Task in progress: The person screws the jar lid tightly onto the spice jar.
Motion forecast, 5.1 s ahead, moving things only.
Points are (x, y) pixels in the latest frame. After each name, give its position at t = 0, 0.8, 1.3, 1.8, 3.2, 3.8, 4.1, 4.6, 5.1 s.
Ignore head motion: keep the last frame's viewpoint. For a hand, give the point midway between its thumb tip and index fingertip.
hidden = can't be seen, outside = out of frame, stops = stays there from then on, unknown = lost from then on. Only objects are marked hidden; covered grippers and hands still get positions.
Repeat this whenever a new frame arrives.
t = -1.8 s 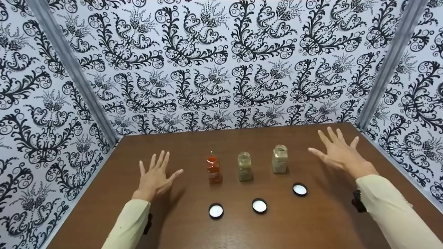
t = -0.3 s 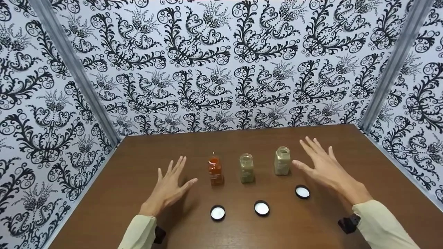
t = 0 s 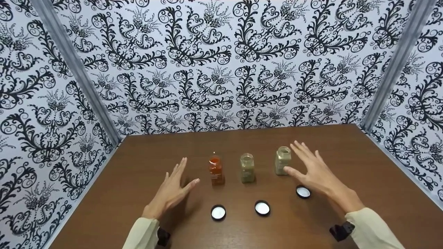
black jar lid with white liner: (218, 213) (218, 213) (218, 213) (218, 213) (218, 213) (216, 212) (216, 208) (214, 198) (213, 184)
left hand: (193, 170) (204, 174) (210, 171) (213, 170) stops
right hand: (289, 158) (261, 175) (239, 184) (222, 194) (209, 217) (213, 220) (213, 212) (210, 200) (208, 188)

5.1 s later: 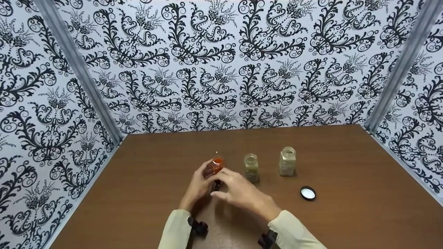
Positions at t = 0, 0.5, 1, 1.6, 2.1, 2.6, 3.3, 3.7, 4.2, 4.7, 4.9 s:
black jar lid with white liner: (217, 185) (214, 177) (214, 167) (215, 161) stops
right hand: (211, 189) (212, 179) (214, 167) (216, 161) (218, 159) (218, 161) stops

